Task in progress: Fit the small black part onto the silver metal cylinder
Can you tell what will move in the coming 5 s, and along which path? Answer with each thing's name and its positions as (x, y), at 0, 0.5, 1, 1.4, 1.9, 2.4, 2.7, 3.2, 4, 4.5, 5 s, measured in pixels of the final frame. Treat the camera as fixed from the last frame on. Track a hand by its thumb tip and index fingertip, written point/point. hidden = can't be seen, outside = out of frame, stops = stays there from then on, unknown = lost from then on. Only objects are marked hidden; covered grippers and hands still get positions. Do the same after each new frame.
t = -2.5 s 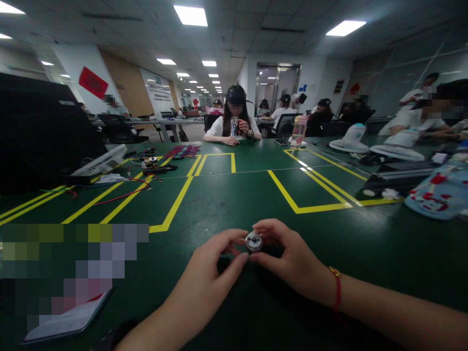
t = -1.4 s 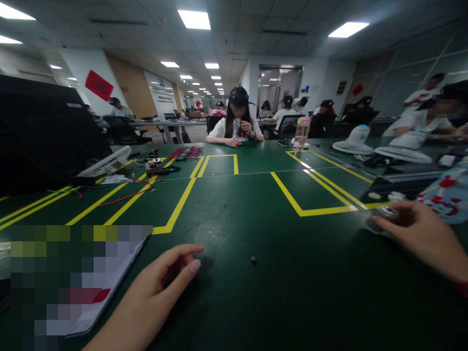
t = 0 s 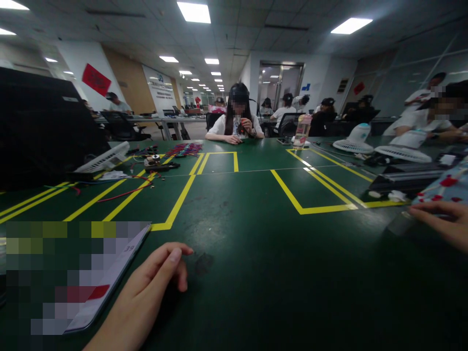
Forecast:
silver metal cylinder: (400, 222) (400, 222) (333, 236) (257, 251) (262, 248) (269, 249) (352, 212) (409, 220) (409, 220) (409, 220) (352, 228)
left hand: (181, 246)/(190, 253) (183, 249)/(192, 255) (186, 249)/(194, 254) (183, 253)/(191, 253) (257, 239)/(263, 242) (254, 259)/(259, 255) (207, 254)/(213, 252) (195, 257)/(198, 255) (198, 263)/(202, 262) (197, 264)/(204, 260) (198, 266)/(204, 264)

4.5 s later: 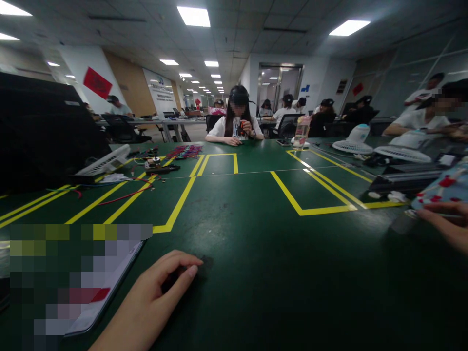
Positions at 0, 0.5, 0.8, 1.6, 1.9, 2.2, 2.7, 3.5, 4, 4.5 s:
silver metal cylinder: (404, 221) (353, 230) (326, 234) (250, 255) (247, 255) (252, 272) (259, 244) (272, 243) (418, 219) (419, 222)
small black part: hidden hidden hidden hidden hidden hidden (257, 236) (254, 255) (253, 255) hidden
left hand: (197, 267)/(204, 263) (197, 268)/(203, 267) (203, 270)/(208, 262) (243, 269)/(249, 251) (249, 263)/(252, 287) (251, 262)/(275, 317) (253, 249)/(258, 238) (251, 251)/(256, 248) (195, 259)/(202, 255) (198, 264)/(206, 263)

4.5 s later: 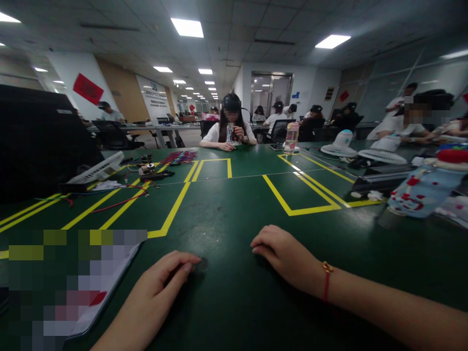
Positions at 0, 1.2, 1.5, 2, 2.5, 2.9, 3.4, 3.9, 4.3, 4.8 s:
silver metal cylinder: (389, 218) (389, 218) (387, 214) (260, 247) (255, 247) (254, 251) (255, 250) (258, 250) (347, 210) (382, 216)
small black part: hidden (393, 207) (367, 213) (317, 225) (253, 240) (253, 237) (247, 236) (248, 258) stops
left hand: (193, 264)/(201, 263) (191, 270)/(200, 266) (193, 269)/(202, 266) (196, 270)/(205, 270) (246, 246)/(253, 239) (249, 237)/(256, 243) (245, 238)/(250, 240) (245, 258)/(252, 254) (206, 259)/(214, 258) (203, 265)/(209, 264)
right hand: (257, 248)/(256, 250) (395, 207)/(400, 207) (382, 210)/(394, 205) (266, 258)/(263, 238) (257, 267)/(257, 234) (256, 269)/(253, 239) (258, 267)/(255, 239) (261, 266)/(254, 236) (342, 216)/(347, 201) (365, 214)/(380, 200)

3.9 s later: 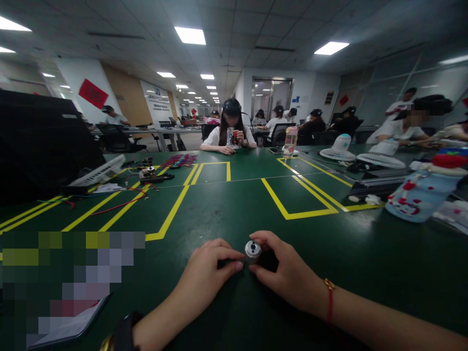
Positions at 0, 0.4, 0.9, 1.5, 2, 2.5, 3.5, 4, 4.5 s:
silver metal cylinder: (252, 253) (342, 214) (379, 220) (379, 220) (379, 220) (379, 220) (244, 259) (244, 250) (243, 249)
small black part: (244, 262) (242, 263) (242, 263) (282, 236) (390, 212) (386, 208) hidden hidden hidden
left hand: (240, 262)/(247, 257) (201, 262)/(209, 262) (198, 269)/(205, 268) (200, 269)/(207, 273) (199, 272)/(206, 275) (199, 270)/(207, 274) (237, 267)/(246, 249) (228, 270)/(241, 249) (241, 239)/(246, 240)
right hand: (256, 270)/(249, 239) (337, 221)/(343, 206) (361, 218)/(376, 205) (287, 235)/(287, 234) (391, 211)/(398, 213) (388, 210)/(395, 209) (243, 239)/(235, 258) (245, 259)/(241, 232) (242, 265)/(242, 231)

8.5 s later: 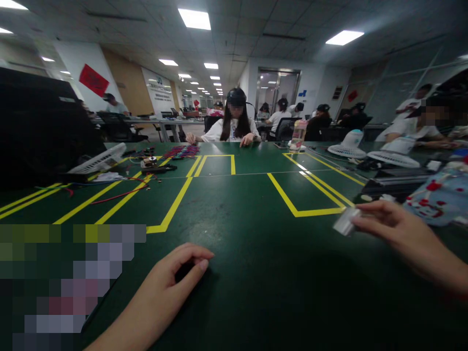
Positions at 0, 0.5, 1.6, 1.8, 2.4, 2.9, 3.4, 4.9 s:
silver metal cylinder: (347, 221) (257, 272) (253, 245) (257, 247) (267, 245) (396, 220) stops
left hand: (207, 261)/(214, 260) (244, 282)/(253, 263) (246, 255)/(251, 243) (251, 243)/(258, 245) (249, 261)/(254, 256) (204, 253)/(208, 254) (205, 258)/(210, 261) (204, 261)/(210, 266)
right hand: (352, 220)/(354, 213) (258, 247)/(247, 271) (257, 260)/(254, 246) (254, 261)/(254, 239) (264, 254)/(267, 226) (391, 216)/(403, 206) (256, 268)/(252, 257) unknown

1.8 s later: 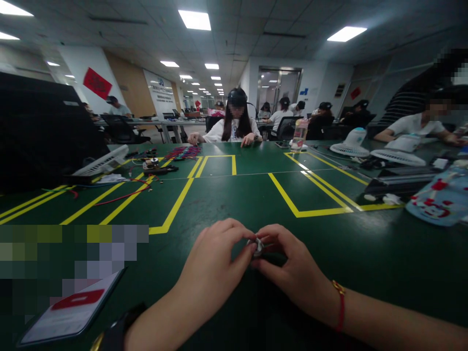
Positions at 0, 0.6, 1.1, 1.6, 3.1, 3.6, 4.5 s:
silver metal cylinder: (257, 250) (266, 248) (401, 221) (403, 221) (403, 221) (403, 221) (355, 220)
left hand: (252, 244)/(258, 246) (250, 262)/(255, 258) (205, 255)/(209, 255) (206, 259)/(211, 262) (205, 262)/(211, 267) stops
right hand: (255, 262)/(255, 240) (265, 256)/(268, 227) (396, 216)/(409, 206) (257, 270)/(253, 259) unknown

